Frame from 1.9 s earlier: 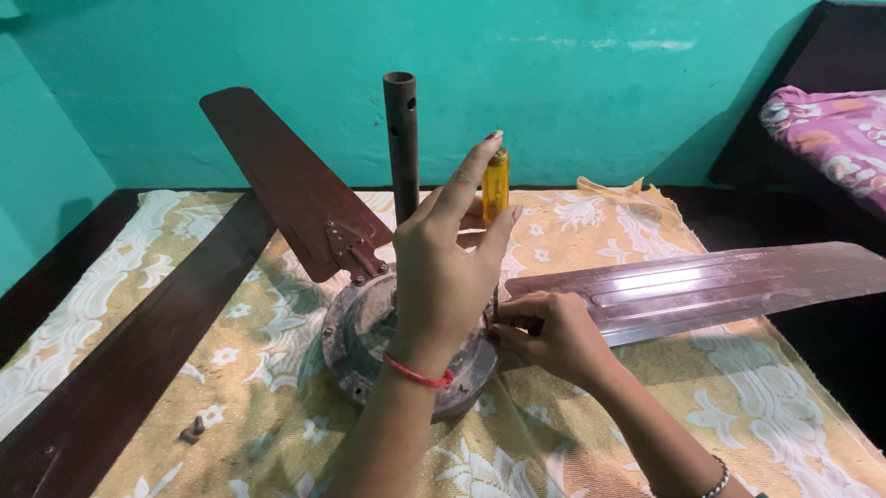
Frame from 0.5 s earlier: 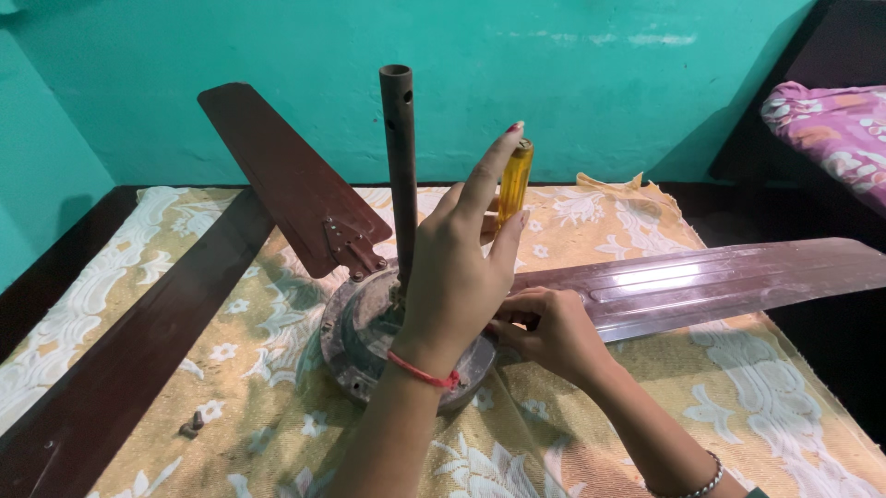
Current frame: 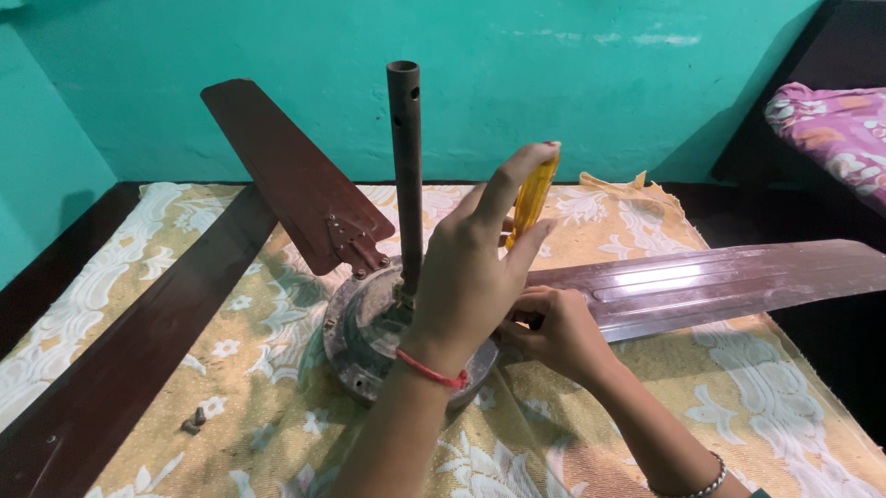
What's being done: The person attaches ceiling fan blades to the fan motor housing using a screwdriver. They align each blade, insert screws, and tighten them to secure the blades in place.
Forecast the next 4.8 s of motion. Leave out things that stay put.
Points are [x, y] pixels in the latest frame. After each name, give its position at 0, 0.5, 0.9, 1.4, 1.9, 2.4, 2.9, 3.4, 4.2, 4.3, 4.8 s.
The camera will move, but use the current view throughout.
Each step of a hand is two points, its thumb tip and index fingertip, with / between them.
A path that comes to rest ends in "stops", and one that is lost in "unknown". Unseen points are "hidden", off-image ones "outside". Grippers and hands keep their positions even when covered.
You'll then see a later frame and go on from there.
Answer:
yellow-handled screwdriver: [523, 225] [507, 214] [511, 214] [510, 212] [508, 211] [509, 213] [515, 211] [527, 217] stops
left hand: [549, 223]/[543, 144] [532, 207]/[514, 132] [536, 212]/[524, 139] [537, 211]/[522, 135] [535, 210]/[517, 135] [536, 209]/[518, 134] [536, 213]/[529, 143] [549, 215]/[544, 136] [548, 222]/[546, 145] [545, 220]/[549, 142] [546, 218]/[542, 136]

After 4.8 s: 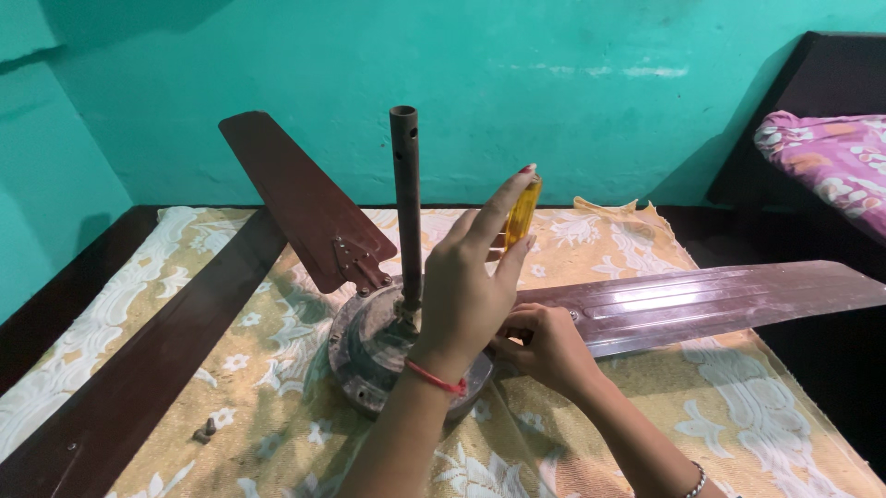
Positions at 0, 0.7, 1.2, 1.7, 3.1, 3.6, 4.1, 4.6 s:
left hand: [532, 238]/[526, 167] [532, 239]/[522, 171] [533, 239]/[517, 169] [533, 239]/[528, 169] [526, 227]/[515, 154] [534, 224]/[524, 150] [539, 225]/[535, 149] [535, 213]/[531, 159]

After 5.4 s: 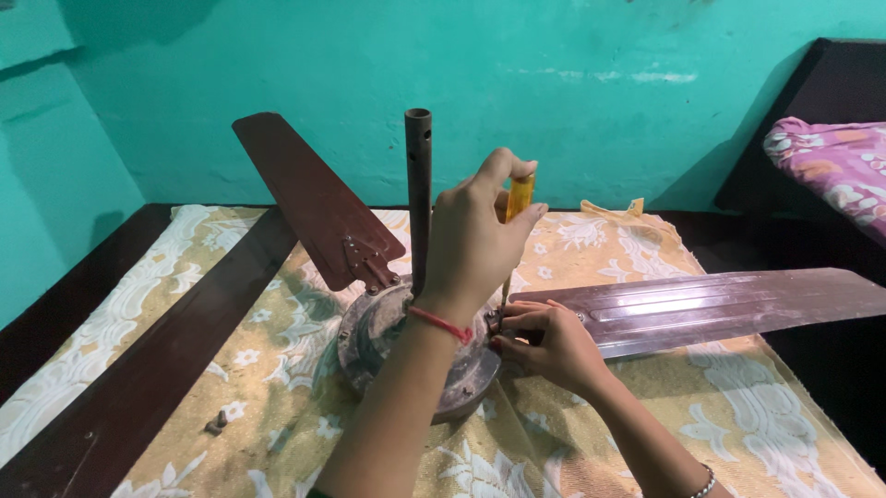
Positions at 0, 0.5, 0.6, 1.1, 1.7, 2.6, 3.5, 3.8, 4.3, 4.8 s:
left hand: [547, 207]/[528, 170] [545, 207]/[536, 161] [553, 206]/[548, 158] [548, 204]/[552, 150] [543, 210]/[526, 158] [547, 211]/[541, 162] [544, 218]/[542, 168] [546, 214]/[531, 167] [548, 215]/[546, 167] [552, 209]/[548, 165]

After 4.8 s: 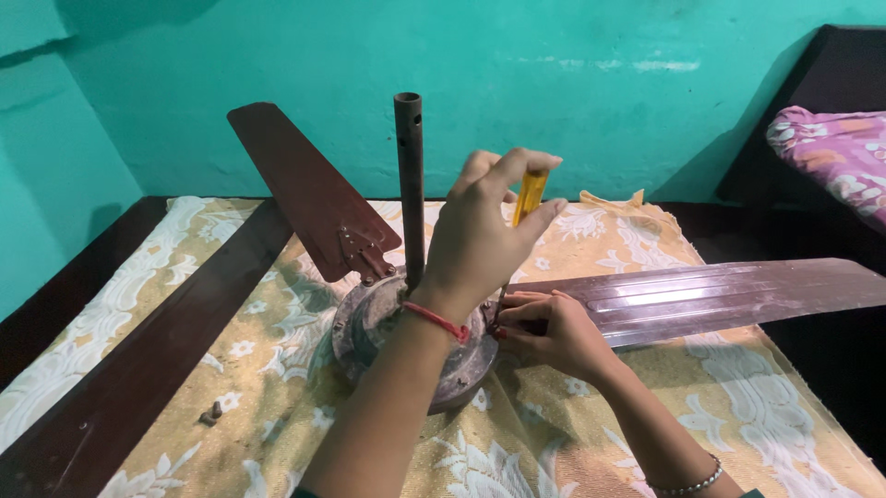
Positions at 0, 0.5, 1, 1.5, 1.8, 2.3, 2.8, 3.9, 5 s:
left hand: [554, 203]/[550, 158] [542, 196]/[529, 159] [537, 197]/[523, 155] [554, 206]/[543, 156] [558, 204]/[557, 158] [551, 200]/[545, 154] [542, 192]/[535, 156] [564, 202]/[565, 174] [549, 199]/[527, 169]
right hand: [505, 339]/[498, 317] [504, 338]/[495, 317] [505, 339]/[496, 318] [504, 337]/[496, 317] [504, 338]/[496, 317] [504, 337]/[496, 316] [505, 337]/[497, 319] [505, 337]/[495, 319] [543, 371]/[531, 281]

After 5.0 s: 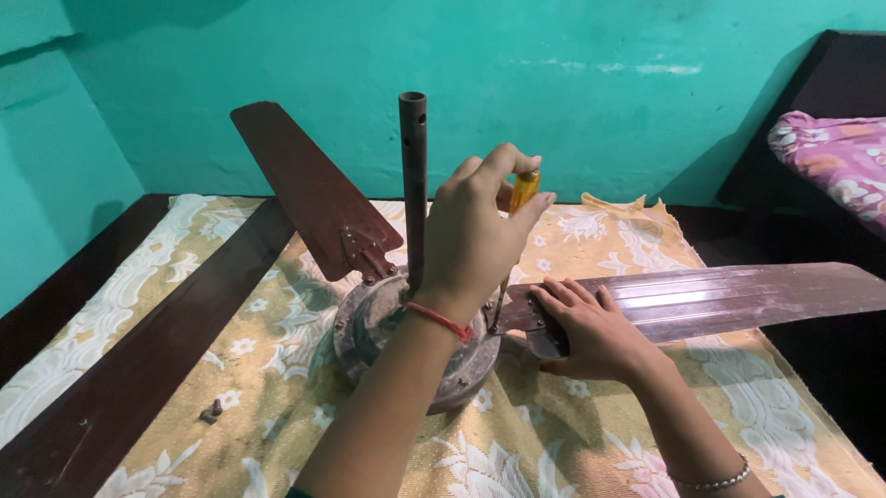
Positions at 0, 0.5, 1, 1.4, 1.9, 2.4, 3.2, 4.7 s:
yellow-handled screwdriver: [515, 228] [515, 234] [516, 227] [527, 222] [506, 230] [507, 231] [504, 218] [520, 206]
left hand: [551, 202]/[530, 172] [551, 202]/[542, 165] [541, 201]/[535, 167] [549, 198]/[555, 163] [535, 181]/[528, 156] [541, 190]/[533, 165] [525, 176]/[517, 161] [543, 169]/[543, 204]
right hand: [545, 374]/[533, 284] [540, 368]/[528, 286] [541, 365]/[531, 285] [542, 365]/[530, 283] [541, 365]/[532, 285] [542, 365]/[530, 285] [541, 364]/[529, 284] [544, 356]/[530, 288]

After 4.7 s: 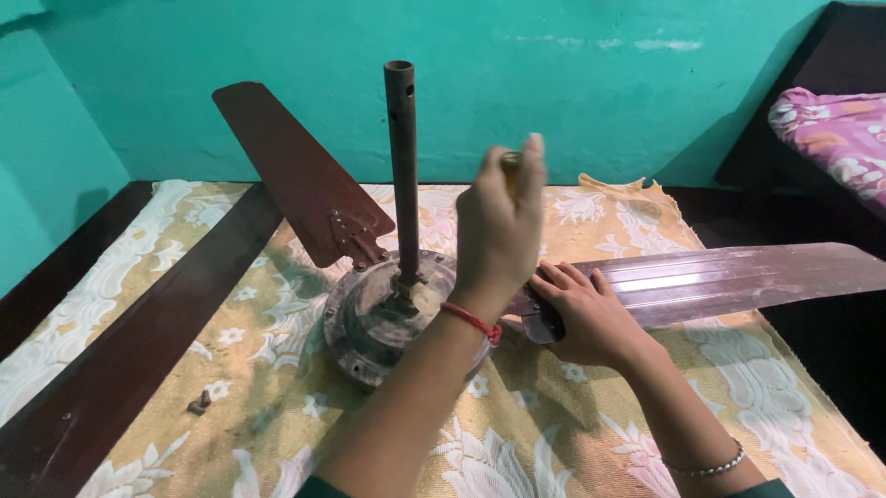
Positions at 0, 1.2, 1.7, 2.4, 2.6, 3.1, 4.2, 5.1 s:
yellow-handled screwdriver: [511, 187] hidden [477, 271] [77, 309] [128, 288] [246, 348] [209, 429] [209, 429]
left hand: [535, 146]/[535, 184] [544, 111]/[543, 186] [479, 165]/[475, 136] [290, 177]/[280, 174] [272, 188]/[264, 176] [294, 246]/[280, 244] [352, 269]/[355, 286] [338, 264]/[348, 252]
right hand: [536, 341]/[523, 272] [551, 343]/[524, 272] [500, 355]/[488, 284] [503, 328]/[488, 308] [499, 326]/[488, 310] [450, 376]/[439, 347] [500, 345]/[494, 329] [543, 329]/[581, 364]

